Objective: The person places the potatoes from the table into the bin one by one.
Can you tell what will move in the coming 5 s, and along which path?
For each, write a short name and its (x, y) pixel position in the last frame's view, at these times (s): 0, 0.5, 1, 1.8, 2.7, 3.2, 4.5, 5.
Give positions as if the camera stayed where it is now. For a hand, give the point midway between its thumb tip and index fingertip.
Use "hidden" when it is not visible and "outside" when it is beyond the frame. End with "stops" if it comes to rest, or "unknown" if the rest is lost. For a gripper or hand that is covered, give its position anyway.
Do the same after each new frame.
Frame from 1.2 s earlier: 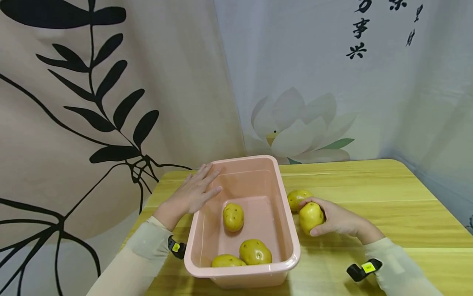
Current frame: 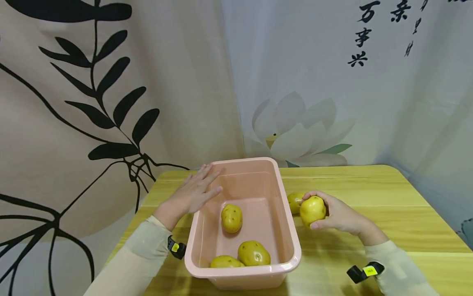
yellow potato: (313, 211) (317, 203) (319, 194) (309, 183) (275, 169) (259, 162) (238, 177) (236, 190)
right hand: (303, 212) (306, 201) (307, 192) (298, 181) (264, 167) (249, 161) (229, 178) (229, 194)

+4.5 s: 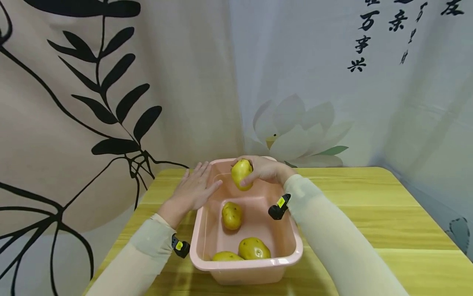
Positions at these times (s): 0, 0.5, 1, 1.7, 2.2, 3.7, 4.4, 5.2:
yellow potato: (242, 174) (241, 186) (237, 203) (238, 216) (234, 232) stops
right hand: (232, 176) (231, 191) (227, 207) (229, 220) (230, 222) (229, 205) (244, 191) (295, 186)

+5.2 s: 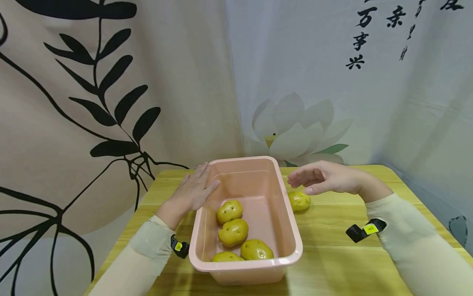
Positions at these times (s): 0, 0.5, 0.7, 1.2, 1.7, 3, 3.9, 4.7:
right hand: (293, 186) (307, 186) (308, 185) (310, 184) (308, 181) (286, 193) (284, 200) (293, 203)

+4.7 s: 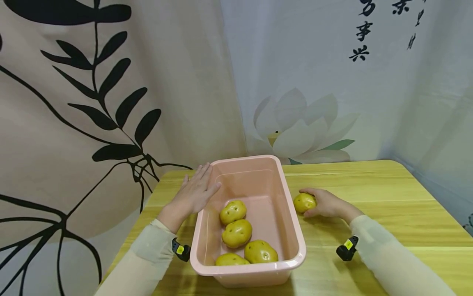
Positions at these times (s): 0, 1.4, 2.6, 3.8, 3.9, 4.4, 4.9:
yellow potato: (305, 203) (321, 211) (320, 205) (330, 208) (330, 206) (329, 197) (329, 192)
right hand: (297, 202) (313, 210) (310, 204) (317, 204) (316, 202) (317, 191) (317, 187)

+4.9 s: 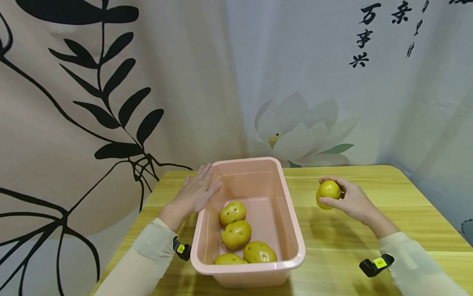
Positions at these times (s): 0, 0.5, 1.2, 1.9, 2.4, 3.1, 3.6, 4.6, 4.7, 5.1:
yellow potato: (328, 194) (326, 188) (321, 179) (303, 171) (285, 163) (264, 154) (248, 158) (245, 177) (245, 180) (245, 193)
right hand: (316, 189) (315, 183) (309, 175) (290, 168) (272, 161) (253, 151) (238, 153) (233, 176) (233, 181) (234, 195)

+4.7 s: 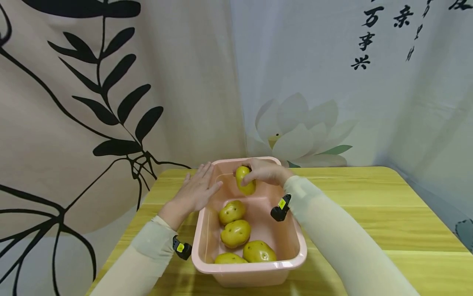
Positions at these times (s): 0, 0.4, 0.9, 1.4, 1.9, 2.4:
yellow potato: (245, 180) (246, 193) (248, 200) (256, 217) (262, 226) (262, 226)
right hand: (234, 180) (235, 195) (237, 202) (236, 203) (234, 192) (234, 192)

